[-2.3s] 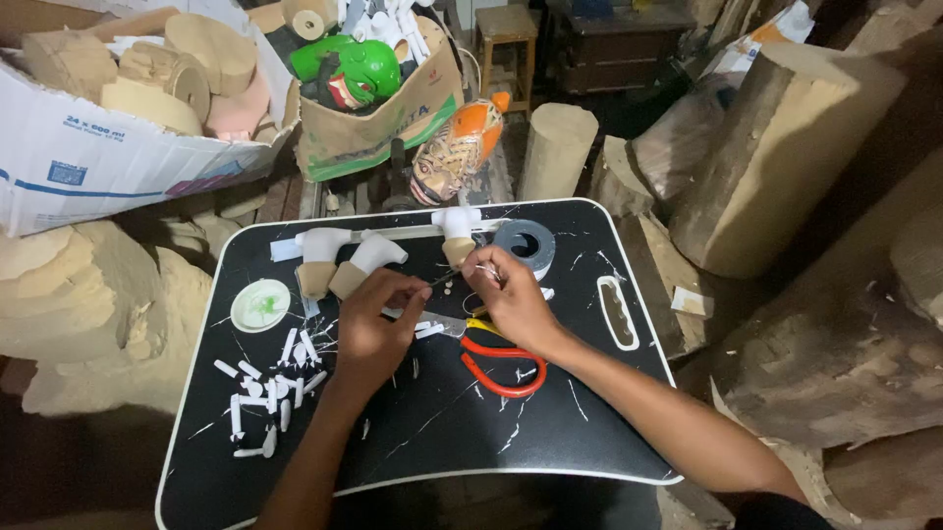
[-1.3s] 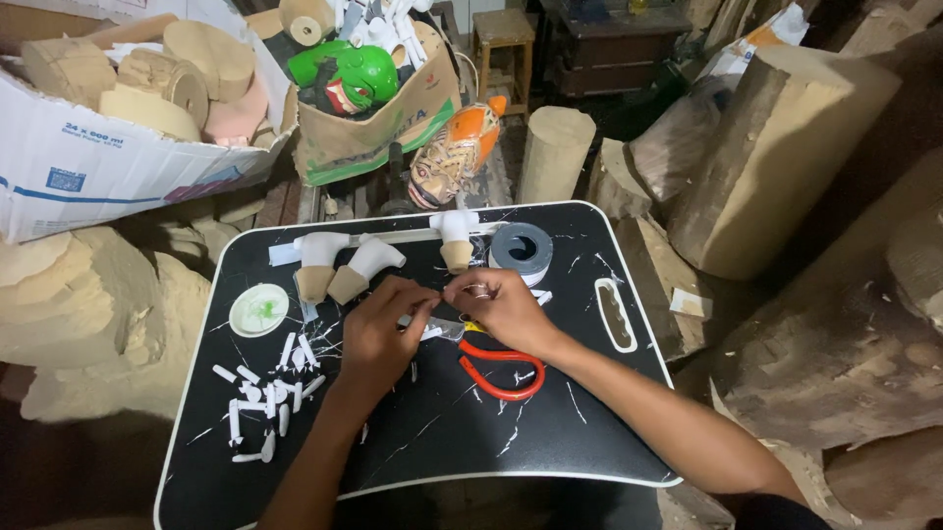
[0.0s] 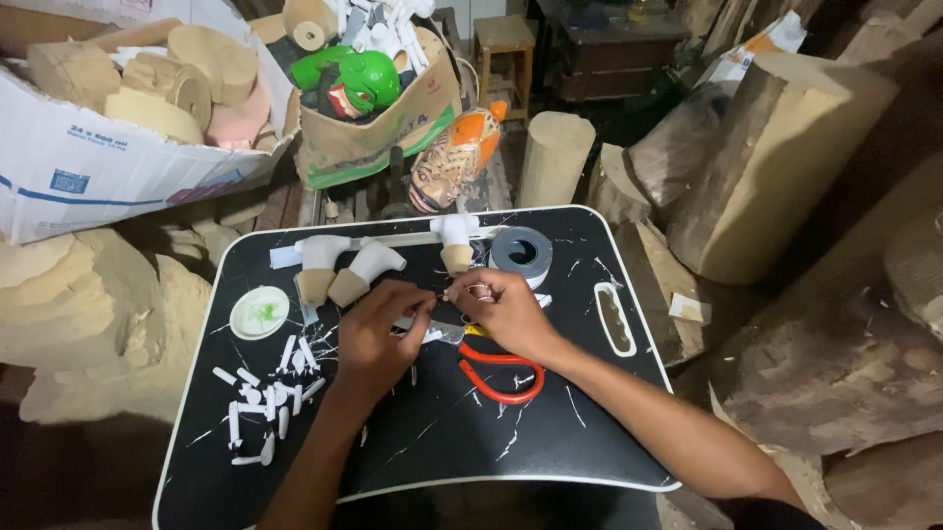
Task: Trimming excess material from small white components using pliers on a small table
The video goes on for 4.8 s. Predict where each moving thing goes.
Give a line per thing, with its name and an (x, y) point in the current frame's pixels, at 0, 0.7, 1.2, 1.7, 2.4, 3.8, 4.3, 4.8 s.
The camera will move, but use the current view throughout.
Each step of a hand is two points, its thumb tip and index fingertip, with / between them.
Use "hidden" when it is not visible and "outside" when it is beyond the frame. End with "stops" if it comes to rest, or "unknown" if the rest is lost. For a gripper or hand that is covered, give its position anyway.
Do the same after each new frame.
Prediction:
small white jointed piece: (432, 334) (432, 334) (432, 334) (416, 335) (426, 318) (424, 307) (426, 302) (434, 320)
left hand: (427, 297)/(433, 296) (421, 296)/(427, 296) (431, 304)/(433, 303) (440, 323)/(428, 319) (439, 319)/(431, 311) (432, 309)/(431, 293) (433, 309)/(428, 285) (436, 310)/(437, 295)

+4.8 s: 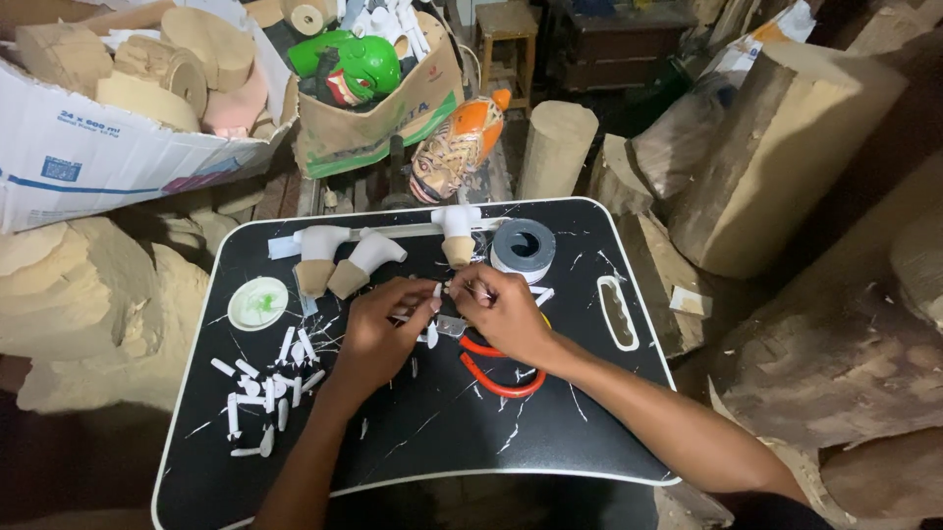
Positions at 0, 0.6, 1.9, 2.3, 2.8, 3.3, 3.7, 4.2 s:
thin white string: (477, 291) (475, 290) (467, 299) (464, 299) (465, 297) (461, 296) (451, 299) (443, 292)
small white jointed piece: (435, 314) (435, 315) (441, 315) (448, 318) (450, 318) (450, 321) stops
left hand: (436, 302)/(438, 287) (437, 303)/(437, 287) (433, 298)/(429, 293) (435, 302)/(437, 297) (413, 286)/(418, 288) (388, 275)/(392, 276) stops
right hand: (456, 299)/(453, 288) (457, 298)/(452, 290) (442, 309)/(438, 291) (439, 314)/(441, 296) (446, 312)/(448, 300) (448, 311)/(446, 298) (442, 312)/(440, 301) (449, 306)/(449, 295)

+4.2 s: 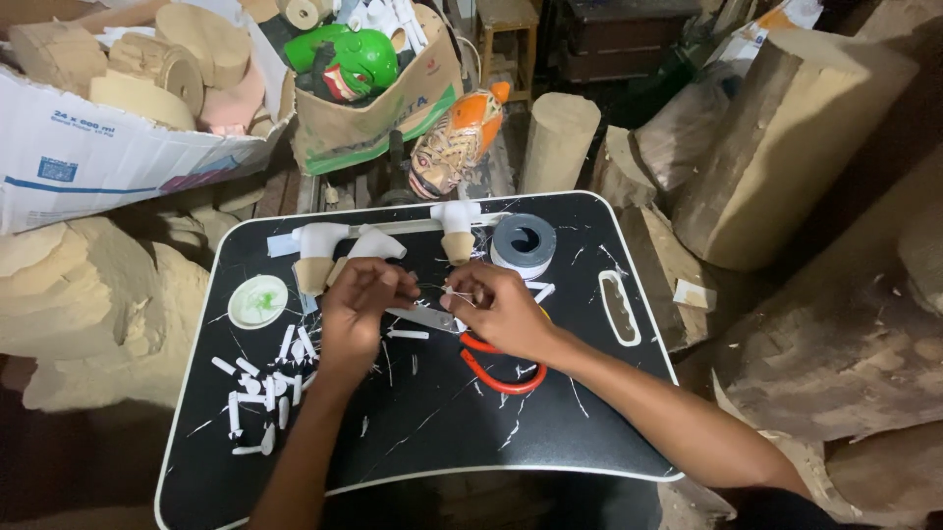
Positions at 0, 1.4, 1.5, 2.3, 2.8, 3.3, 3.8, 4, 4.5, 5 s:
thin white string: (442, 289) (471, 292) (481, 283) (478, 290) (473, 289) (470, 292) stops
small white jointed piece: (457, 319) (464, 317) (469, 317) (477, 324) (485, 333) (480, 334) stops
small white jointed piece: (408, 334) (408, 334) (410, 329) (422, 323) (419, 302) (428, 298) stops
left hand: (388, 272)/(393, 273) (430, 298)/(426, 290) (431, 309)/(423, 305) (428, 323)/(424, 315) (421, 298)/(431, 285) (434, 305)/(426, 289) (437, 312)/(428, 292) stops

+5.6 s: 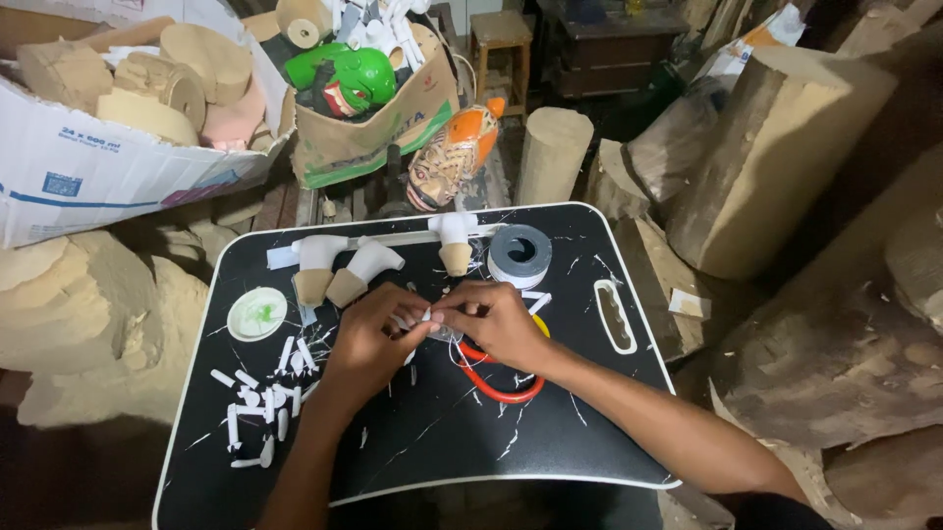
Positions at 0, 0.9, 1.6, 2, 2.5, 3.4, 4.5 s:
thin white string: (457, 327) (447, 321) (445, 315) (442, 315) (431, 312) (407, 302) (432, 275)
small white jointed piece: (424, 317) (421, 330) (417, 335) (418, 337) (419, 338) (425, 330) (445, 296)
left hand: (434, 323)/(429, 305) (430, 311)/(430, 310) (395, 291)/(401, 293) (389, 288)/(392, 290) (375, 284)/(380, 285) (354, 272)/(354, 278) (397, 281)/(401, 278)
right hand: (433, 317)/(429, 310) (431, 323)/(429, 302) (436, 326)/(434, 312) (435, 327)/(435, 312) (434, 327)/(433, 311) (436, 319)/(435, 304) (458, 283)/(454, 264)

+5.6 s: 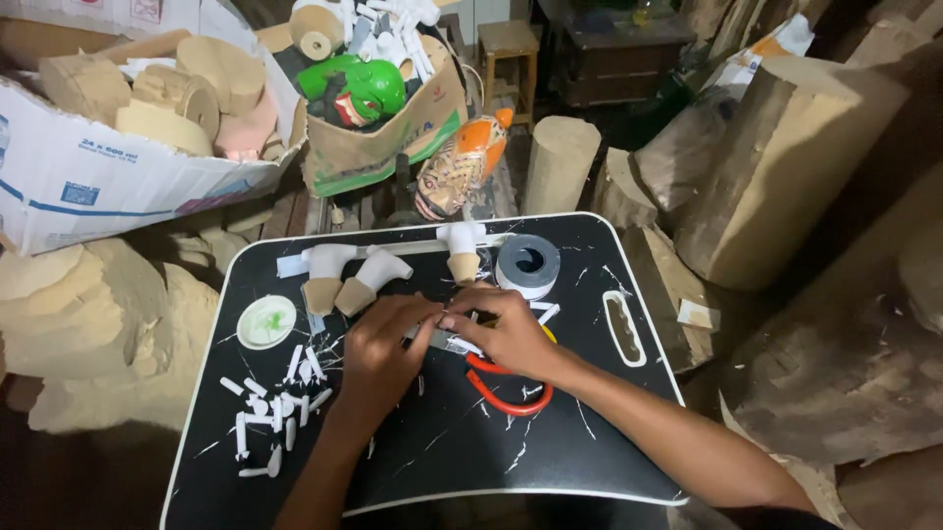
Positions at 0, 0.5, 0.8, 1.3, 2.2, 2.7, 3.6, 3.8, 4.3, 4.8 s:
thin white string: (445, 312) (444, 295) (445, 293) (456, 304) (444, 304) (448, 309) (443, 296) (441, 297) (437, 306) (442, 296)
left hand: (431, 313)/(441, 306) (423, 304)/(423, 303) (421, 302)/(422, 303) (433, 309)/(432, 306) (434, 314)/(427, 289) (437, 313)/(440, 310) (419, 302)/(420, 297) (416, 300)/(415, 302) (410, 299)/(402, 323) (420, 300)/(422, 299)
right hand: (441, 320)/(438, 310) (466, 294)/(461, 287) (471, 292)/(463, 285) (451, 316)/(449, 307) (468, 301)/(460, 300) (458, 312)/(451, 312) (465, 297)/(461, 292) (464, 299)/(458, 295) (463, 303)/(459, 300) (467, 291)/(463, 290)

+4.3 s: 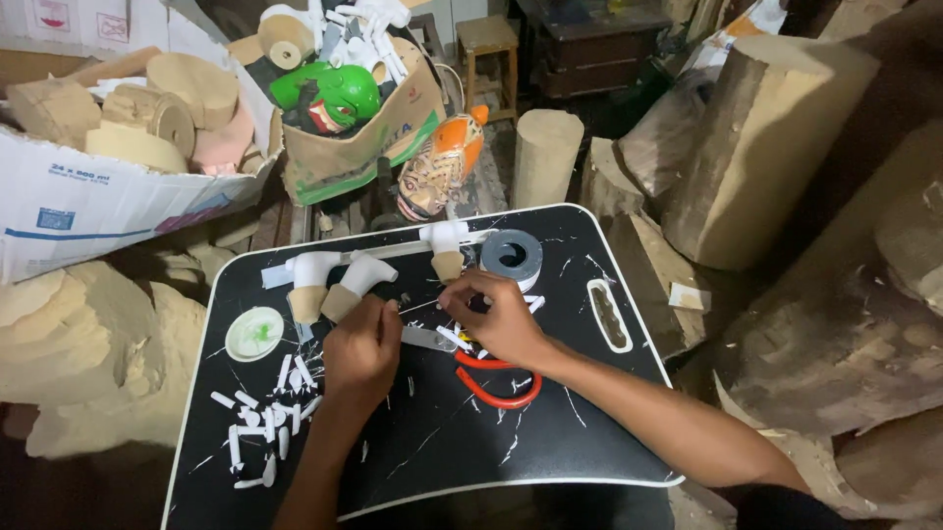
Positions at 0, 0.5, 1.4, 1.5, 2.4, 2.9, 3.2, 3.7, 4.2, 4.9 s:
left hand: (393, 301)/(387, 326) (402, 301)/(404, 301) (421, 317)/(426, 311) (416, 315)/(422, 311) (420, 311)/(422, 300) (428, 320)/(421, 308) (426, 312)/(430, 305) (424, 312)/(425, 310) (425, 318)/(421, 315) (435, 321)/(427, 309)
right hand: (445, 302)/(441, 300) (449, 290)/(445, 289) (427, 315)/(425, 309) (431, 315)/(425, 310) (429, 323)/(425, 316) (437, 321)/(425, 313) (438, 318)/(430, 311) (430, 311)/(427, 310) (443, 308)/(437, 305) (441, 307)/(430, 307)

